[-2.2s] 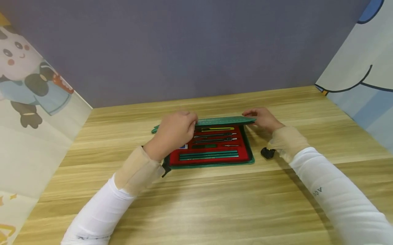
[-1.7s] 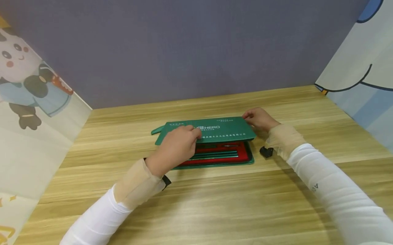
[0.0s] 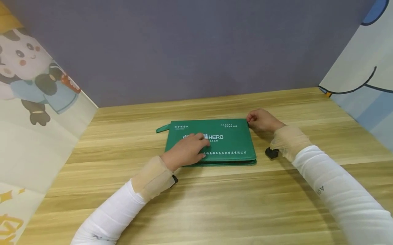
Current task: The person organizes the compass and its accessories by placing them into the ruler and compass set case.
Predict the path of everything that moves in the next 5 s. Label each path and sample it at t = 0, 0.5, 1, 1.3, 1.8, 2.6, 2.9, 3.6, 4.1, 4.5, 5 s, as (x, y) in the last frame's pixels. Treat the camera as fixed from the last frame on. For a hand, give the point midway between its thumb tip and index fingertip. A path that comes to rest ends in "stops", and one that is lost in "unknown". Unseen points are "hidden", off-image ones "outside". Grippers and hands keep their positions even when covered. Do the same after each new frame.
right hand: (252, 123) (253, 124) (256, 127) (255, 127) (257, 129) (258, 137) (260, 143) (265, 165) (256, 170) (242, 168) (224, 168)

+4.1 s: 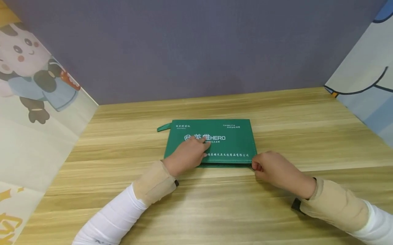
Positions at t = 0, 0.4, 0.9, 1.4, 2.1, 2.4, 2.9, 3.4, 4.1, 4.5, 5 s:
green zippered compass set case: (211, 142) (210, 142) (211, 143) (211, 142) (200, 140) (202, 141) (209, 136) stops
left hand: (210, 150) (210, 151) (210, 151) (210, 150) (203, 149) (208, 150) (213, 146) (217, 147) (213, 142) stops
right hand: (259, 173) (245, 170) (227, 170) (226, 170) (229, 150) (237, 138) (241, 128) (240, 127) (241, 127) (244, 131) (245, 141)

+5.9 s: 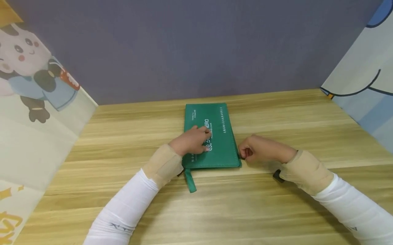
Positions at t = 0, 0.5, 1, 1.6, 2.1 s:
right hand: (251, 159) (251, 167) (246, 174) (231, 177) (208, 177)

